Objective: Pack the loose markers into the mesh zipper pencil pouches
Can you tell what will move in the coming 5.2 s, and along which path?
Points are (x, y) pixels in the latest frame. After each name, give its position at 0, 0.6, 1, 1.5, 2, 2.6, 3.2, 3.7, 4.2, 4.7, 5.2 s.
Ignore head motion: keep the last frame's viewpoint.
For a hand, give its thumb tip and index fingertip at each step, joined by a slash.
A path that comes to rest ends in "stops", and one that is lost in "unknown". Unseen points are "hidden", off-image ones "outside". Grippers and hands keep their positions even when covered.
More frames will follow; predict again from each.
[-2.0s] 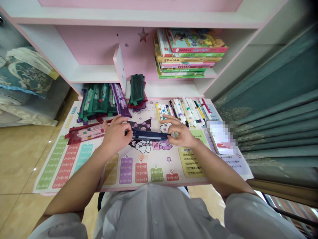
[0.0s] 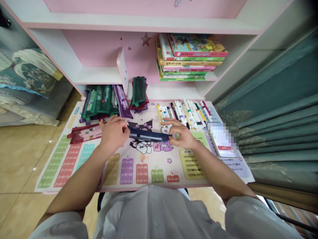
navy mesh pencil pouch: (147, 135) (146, 135) (145, 135) (145, 135) (144, 134) (125, 150) (92, 138) (92, 138) (94, 137) (86, 140) (86, 140)
left hand: (125, 128)/(126, 133) (122, 127)/(123, 131) (119, 126)/(120, 129) (116, 125)/(117, 129) (119, 124)/(120, 122) (99, 145)/(98, 145) (69, 138)/(69, 138) (71, 136)/(70, 135) (71, 133)/(67, 129) (130, 108)/(128, 109) (141, 100)/(131, 97)
right hand: (170, 137)/(173, 139) (169, 137)/(174, 139) (170, 137)/(174, 139) (170, 137)/(174, 139) (171, 136)/(174, 138) (153, 139)/(155, 141) (118, 126)/(118, 127) (117, 126)/(119, 127) (135, 129)/(135, 129) (144, 130)/(143, 131) (144, 130)/(142, 131)

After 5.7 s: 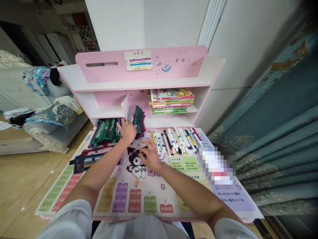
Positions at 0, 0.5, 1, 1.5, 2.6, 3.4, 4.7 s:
green mesh pencil pouch: (138, 119) (143, 143) (143, 164) (142, 167) stops
left hand: (134, 126)/(133, 125) (126, 154)/(124, 157) (129, 162)/(123, 159) (129, 164)/(126, 163) (131, 168)/(128, 167) stops
right hand: (142, 153)/(140, 153) (136, 160)/(134, 152) (141, 164)/(143, 168) (140, 167)/(143, 169) (131, 163)/(129, 165) (132, 166)/(131, 165) (133, 164)/(135, 167)

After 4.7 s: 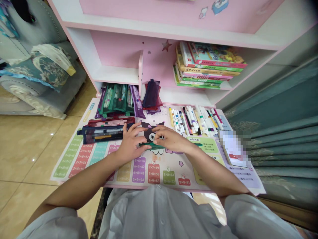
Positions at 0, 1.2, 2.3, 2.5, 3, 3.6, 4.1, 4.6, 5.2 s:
right hand: (154, 142)/(156, 144) (159, 141)/(163, 144) (163, 141)/(165, 144) (163, 141)/(166, 143) (164, 140)/(167, 143) (165, 140)/(169, 143) (167, 140)/(170, 143) (169, 140)/(172, 143) (172, 139)/(175, 143)

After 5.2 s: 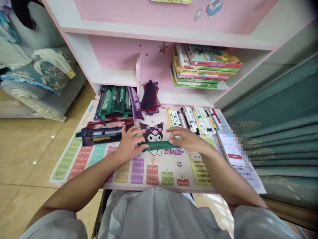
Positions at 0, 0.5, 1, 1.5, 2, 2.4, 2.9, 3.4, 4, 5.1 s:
right hand: (169, 140)/(173, 143) (172, 139)/(176, 143) (175, 139)/(179, 142) (177, 139)/(180, 142) (180, 138)/(183, 141) (181, 138)/(184, 141) (184, 137)/(187, 141) (186, 137)/(189, 141) (188, 137)/(192, 141) (194, 136)/(198, 140)

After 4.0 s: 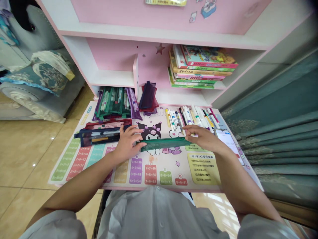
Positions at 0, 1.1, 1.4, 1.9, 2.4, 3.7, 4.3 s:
green mesh pencil pouch: (165, 143) (166, 142) (166, 142) (166, 142) (165, 135) (158, 136) (156, 137)
left hand: (144, 142)/(141, 143) (144, 142)/(140, 144) (144, 142)/(140, 143) (145, 143)/(140, 144) (143, 142)/(139, 145) (154, 131)/(148, 140) (152, 131)/(149, 137)
right hand: (185, 136)/(189, 141) (191, 135)/(195, 140) (193, 135)/(196, 139) (194, 134)/(198, 138) (194, 130)/(194, 134) (162, 136)/(166, 141) (165, 121)/(168, 119)

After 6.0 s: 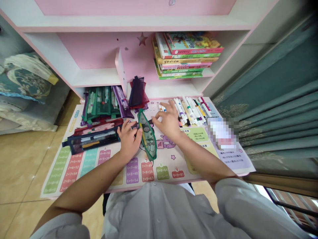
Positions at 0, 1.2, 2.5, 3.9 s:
white marker with yellow band: (161, 110) (160, 110) (145, 136) (146, 138)
right hand: (153, 119)/(155, 121) (161, 117)/(161, 118) (145, 134)/(147, 135) (160, 115)/(161, 117)

